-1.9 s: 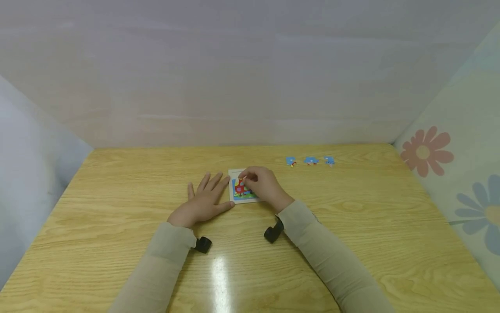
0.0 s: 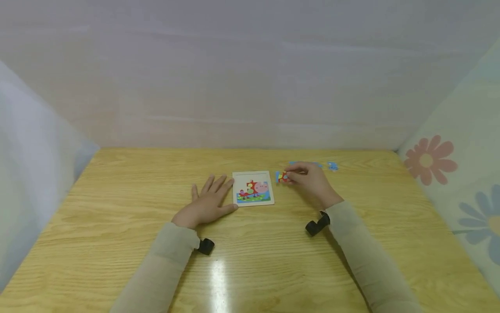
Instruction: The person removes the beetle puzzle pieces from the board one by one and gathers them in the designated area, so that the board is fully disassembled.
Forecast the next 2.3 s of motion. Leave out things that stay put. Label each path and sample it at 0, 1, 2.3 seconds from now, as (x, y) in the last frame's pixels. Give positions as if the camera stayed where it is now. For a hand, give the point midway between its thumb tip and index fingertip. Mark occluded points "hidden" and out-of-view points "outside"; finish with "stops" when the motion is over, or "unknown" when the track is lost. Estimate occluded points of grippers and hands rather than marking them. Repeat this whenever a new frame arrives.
blue, red and yellow puzzle piece: (282, 177) (297, 178) (297, 180)
right hand: (279, 173) (296, 175) (288, 176)

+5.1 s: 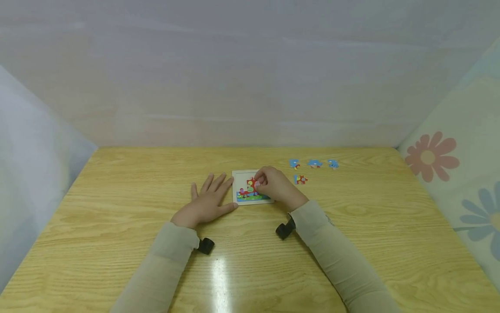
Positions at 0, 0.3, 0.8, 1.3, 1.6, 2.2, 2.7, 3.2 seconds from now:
red beetle puzzle piece: (252, 183) (252, 184) (251, 184) (253, 183) (253, 183) (253, 182) (261, 177) (281, 171)
right hand: (248, 184) (249, 185) (248, 185) (249, 181) (249, 180) (250, 176) (257, 171) (277, 166)

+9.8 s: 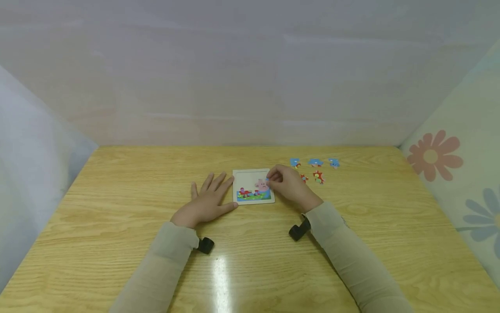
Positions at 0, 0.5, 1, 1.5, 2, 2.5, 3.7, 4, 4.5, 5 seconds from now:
pink puzzle piece: (262, 183) (262, 183) (262, 184) (262, 184) (262, 183) (262, 184) (264, 180) (270, 174) (294, 167) (323, 165)
blue, green and magenta corner puzzle piece: (243, 194) (243, 194) (243, 194) (243, 194) (243, 194) (243, 194) (243, 195) (243, 194) (237, 186) (237, 186)
right hand: (260, 181) (261, 179) (261, 178) (260, 180) (260, 179) (260, 179) (262, 174) (269, 168) (292, 162) (321, 159)

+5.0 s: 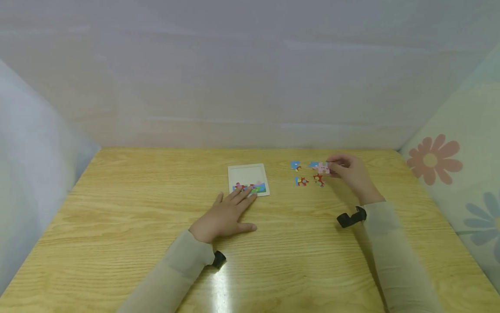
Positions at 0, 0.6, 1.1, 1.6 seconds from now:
pink puzzle piece: (323, 168) (337, 177) stops
right hand: (321, 162) (336, 171) stops

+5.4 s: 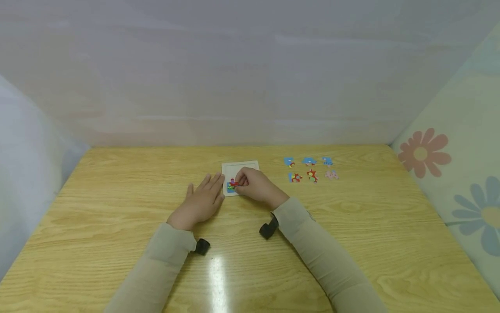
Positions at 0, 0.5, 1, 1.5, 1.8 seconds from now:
blue, green and magenta corner puzzle piece: (232, 185) (233, 183) (241, 174) (264, 180) (282, 181)
right hand: (229, 187) (229, 184) (237, 175) (261, 178) (277, 179)

